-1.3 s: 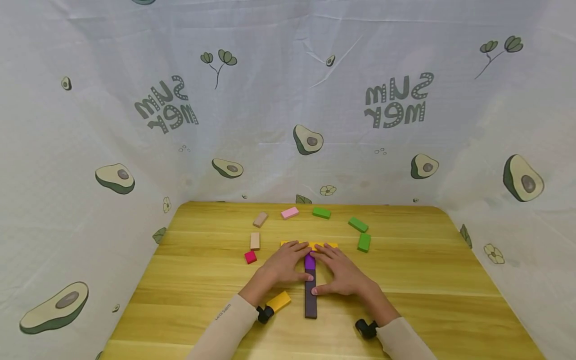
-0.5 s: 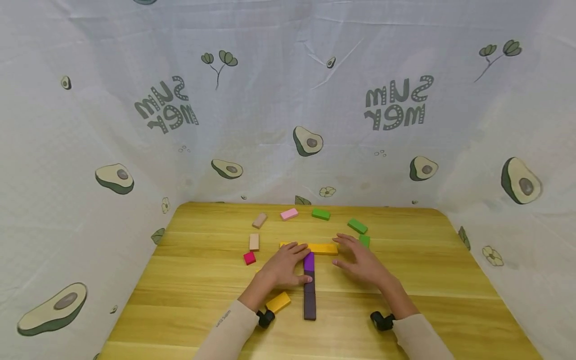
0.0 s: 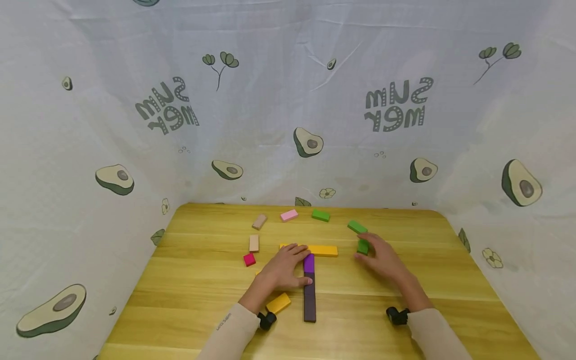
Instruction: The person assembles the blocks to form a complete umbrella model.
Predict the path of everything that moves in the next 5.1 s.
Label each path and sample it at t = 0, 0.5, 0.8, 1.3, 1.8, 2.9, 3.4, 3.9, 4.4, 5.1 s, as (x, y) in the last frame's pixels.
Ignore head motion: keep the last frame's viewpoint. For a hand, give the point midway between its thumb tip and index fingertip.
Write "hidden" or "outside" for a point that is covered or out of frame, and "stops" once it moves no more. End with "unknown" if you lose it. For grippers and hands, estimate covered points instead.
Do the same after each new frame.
green rectangular block: (364, 246) (362, 247) (361, 247) (354, 249) (343, 247) (337, 241) (337, 241) (336, 244) stops
right hand: (369, 246) (373, 248) (371, 249) (364, 250) (355, 250) (347, 244) (346, 245) (346, 249) (345, 249) (360, 231)

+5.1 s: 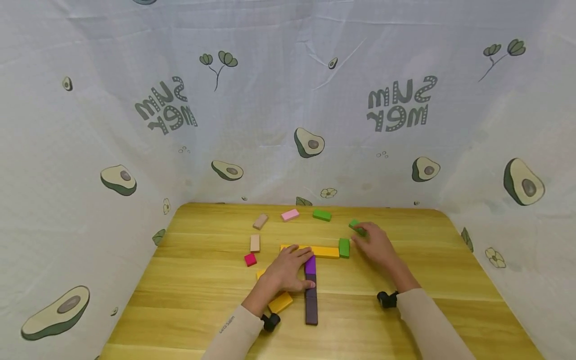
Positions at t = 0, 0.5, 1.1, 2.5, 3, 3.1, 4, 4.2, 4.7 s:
green rectangular block: (357, 227) (359, 228) (358, 229) (342, 228) (335, 229) stops
right hand: (366, 233) (372, 231) (371, 235) (355, 231) (348, 232) stops

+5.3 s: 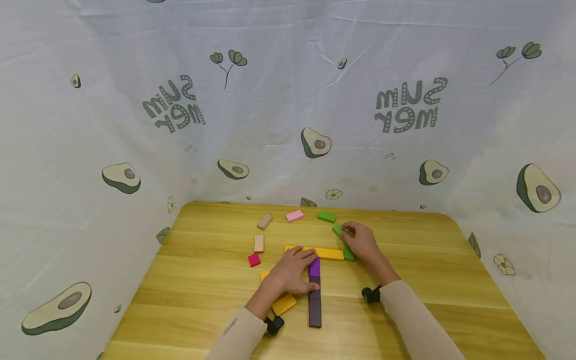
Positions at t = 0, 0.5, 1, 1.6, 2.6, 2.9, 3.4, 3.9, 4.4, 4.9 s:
right hand: (352, 230) (346, 223) (339, 223) (335, 225) (340, 225) (341, 225) (344, 226) (347, 236) (347, 243) (346, 243)

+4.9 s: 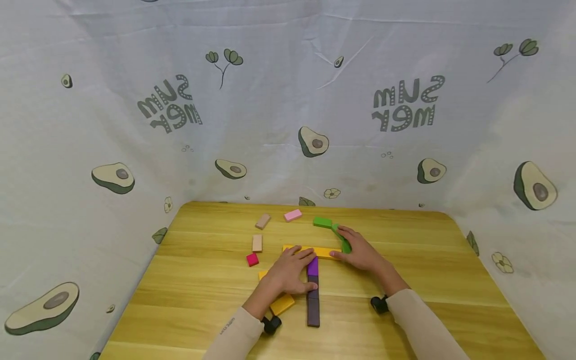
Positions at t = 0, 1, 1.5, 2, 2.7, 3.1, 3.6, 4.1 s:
natural wood block: (256, 243) (256, 243) (257, 243) (258, 243) (268, 243) (275, 244) stops
left hand: (328, 271) (296, 254) (273, 243) (272, 243) (282, 243) (289, 244) stops

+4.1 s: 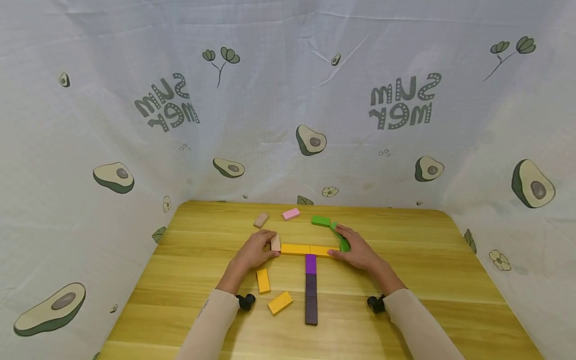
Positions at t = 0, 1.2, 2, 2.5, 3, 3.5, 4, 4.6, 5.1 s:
natural wood block: (261, 220) (261, 220) (261, 220) (261, 219) (261, 220) (265, 223) (274, 221) (284, 224) (284, 226)
left hand: (289, 244) (289, 243) (281, 231) (270, 221) (272, 223) (275, 226) (284, 223) (294, 225) (294, 229)

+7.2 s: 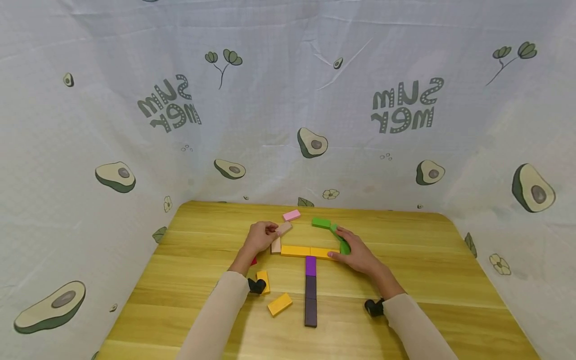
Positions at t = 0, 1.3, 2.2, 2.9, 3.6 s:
left hand: (290, 231) (292, 225) (297, 217) (295, 217) (300, 217)

